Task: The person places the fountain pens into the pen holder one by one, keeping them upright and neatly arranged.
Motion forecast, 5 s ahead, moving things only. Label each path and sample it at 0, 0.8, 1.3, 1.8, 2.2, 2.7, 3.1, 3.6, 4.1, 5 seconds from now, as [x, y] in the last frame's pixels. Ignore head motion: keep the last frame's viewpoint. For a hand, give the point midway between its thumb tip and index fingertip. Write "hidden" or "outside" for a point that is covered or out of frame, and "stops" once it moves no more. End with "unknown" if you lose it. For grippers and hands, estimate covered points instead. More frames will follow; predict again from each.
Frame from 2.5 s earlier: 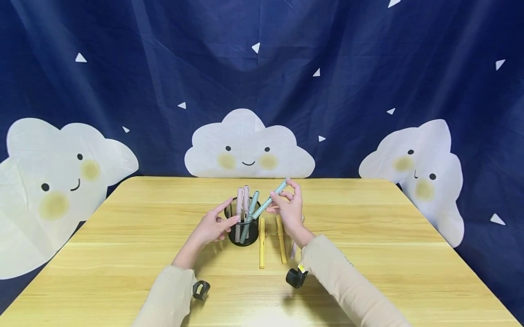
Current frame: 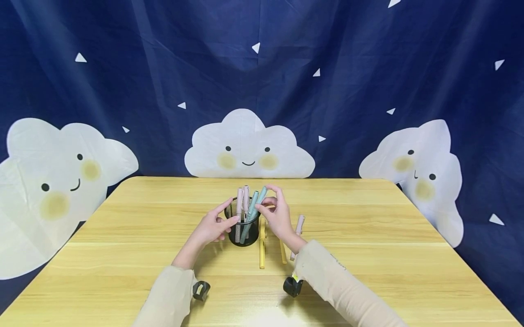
right hand: [259, 197] [258, 196] [257, 195] [255, 197] [255, 199] [258, 199] [262, 201] [268, 204] [273, 207] [287, 212]

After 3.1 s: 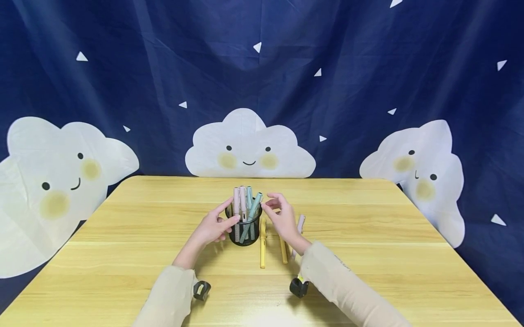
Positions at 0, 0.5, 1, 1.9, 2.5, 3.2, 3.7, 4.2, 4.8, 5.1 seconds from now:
right hand: [263, 201] [269, 204] [274, 207] [288, 211] [296, 215] [300, 220] [300, 219] [299, 220] stops

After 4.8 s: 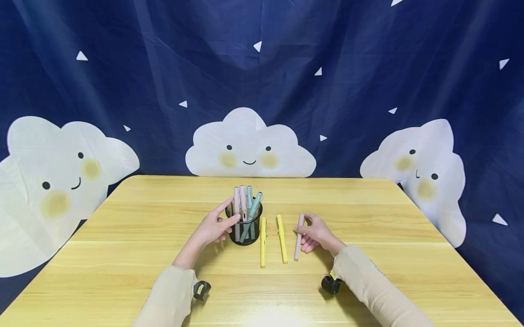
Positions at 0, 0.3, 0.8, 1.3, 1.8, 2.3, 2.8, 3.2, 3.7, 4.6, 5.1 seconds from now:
pale lilac fountain pen: [299, 237] [300, 237] [302, 235] [302, 232] [300, 229] [298, 224] [297, 219] [295, 216] [291, 210] [284, 195] [279, 191]
right hand: [299, 223] [300, 224] [302, 222] [302, 218] [301, 215] [299, 209] [298, 204] [296, 199] [295, 194] [290, 183] [285, 182]

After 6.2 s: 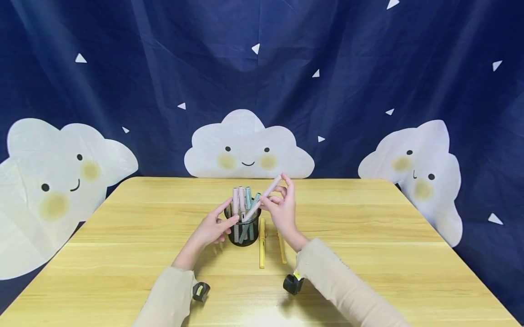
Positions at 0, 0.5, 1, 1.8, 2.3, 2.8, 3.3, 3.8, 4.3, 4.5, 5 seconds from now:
pale lilac fountain pen: [263, 198] [258, 201] [256, 204] [253, 214] stops
right hand: [269, 186] [262, 189] [257, 192] [256, 196] [252, 199] [255, 198] [265, 200] [271, 206] [275, 210] [276, 212] [278, 215]

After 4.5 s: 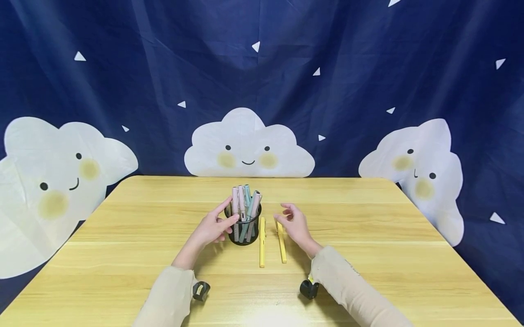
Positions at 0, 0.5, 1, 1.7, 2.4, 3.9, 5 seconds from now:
yellow fountain pen: [281, 239] [281, 239] [281, 239] [281, 238] [282, 238] [284, 238] [285, 228]
right hand: [277, 211] [278, 214] [278, 217] [280, 219] [278, 220] [282, 222] [285, 212]

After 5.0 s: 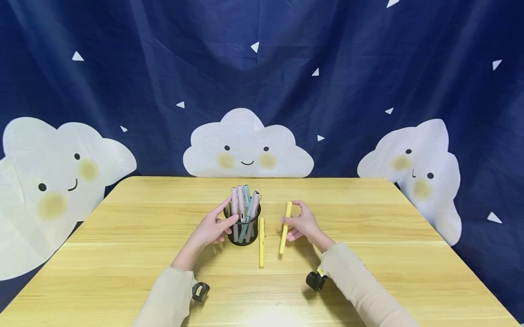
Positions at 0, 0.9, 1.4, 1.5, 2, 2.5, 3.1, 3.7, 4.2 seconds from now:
yellow fountain pen: [285, 228] [286, 214] [286, 208] [287, 207] [286, 200] [286, 197] [279, 196] [276, 197] [280, 194]
right hand: [284, 212] [288, 197] [288, 194] [288, 193] [290, 190] [293, 188] [287, 185] [282, 186] [288, 182]

